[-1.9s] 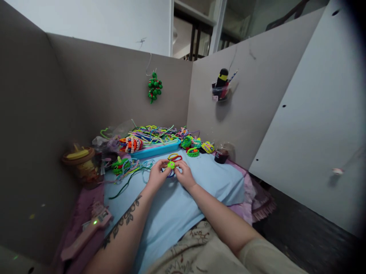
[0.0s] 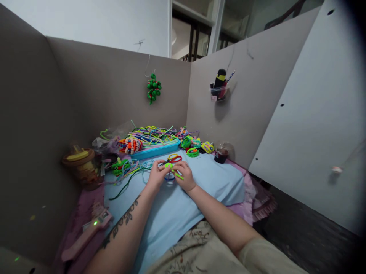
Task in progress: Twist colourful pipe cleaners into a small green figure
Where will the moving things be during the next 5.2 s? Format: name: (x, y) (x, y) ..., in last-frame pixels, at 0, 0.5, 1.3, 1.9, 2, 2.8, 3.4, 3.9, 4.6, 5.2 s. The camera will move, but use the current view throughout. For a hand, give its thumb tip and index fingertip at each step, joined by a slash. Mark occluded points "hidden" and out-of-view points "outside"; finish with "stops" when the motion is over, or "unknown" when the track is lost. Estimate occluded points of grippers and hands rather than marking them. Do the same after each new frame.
left hand: (171, 167)/(165, 162) (172, 169)/(168, 163) (169, 170)/(167, 163) (165, 167)/(164, 160) (168, 169)/(166, 160) (169, 166)/(163, 161) (170, 168)/(165, 164) (170, 170)/(168, 164) (169, 169)/(168, 165) (167, 169)/(168, 173)

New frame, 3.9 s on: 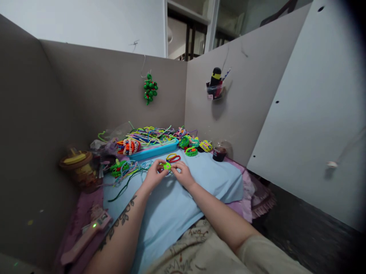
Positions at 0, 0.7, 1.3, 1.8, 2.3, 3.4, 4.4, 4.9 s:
left hand: (169, 170)/(166, 164) (167, 169)/(167, 165) (166, 169)/(166, 173) (164, 165)/(162, 159) (169, 170)/(167, 167) (168, 169)/(167, 167) stops

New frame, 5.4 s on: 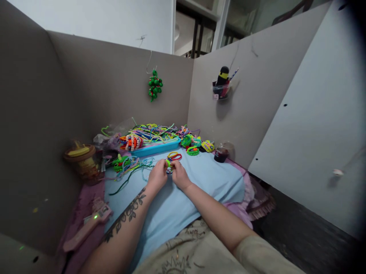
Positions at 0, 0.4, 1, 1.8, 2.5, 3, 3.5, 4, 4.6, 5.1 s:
left hand: (165, 169)/(168, 168) (166, 168)/(166, 165) (168, 163)/(164, 156) (169, 166)/(165, 161) (166, 164)/(165, 157) (171, 171)/(174, 164) (167, 165)/(167, 159) stops

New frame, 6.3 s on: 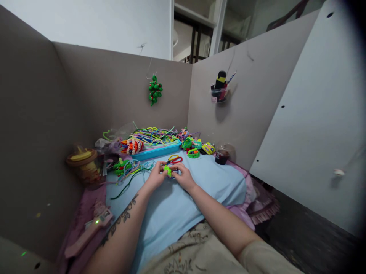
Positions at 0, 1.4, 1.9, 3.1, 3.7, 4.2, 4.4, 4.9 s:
right hand: (172, 173)/(170, 169) (172, 171)/(174, 172) (174, 170)/(171, 163) stops

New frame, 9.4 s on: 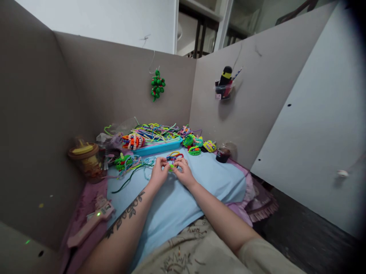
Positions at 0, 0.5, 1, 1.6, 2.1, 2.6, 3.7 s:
left hand: (169, 166)/(166, 161) (172, 167)/(172, 163) (172, 170)/(172, 169) (173, 169)/(172, 166) (174, 171)/(174, 169) (172, 170)/(169, 165) (172, 170)/(171, 166)

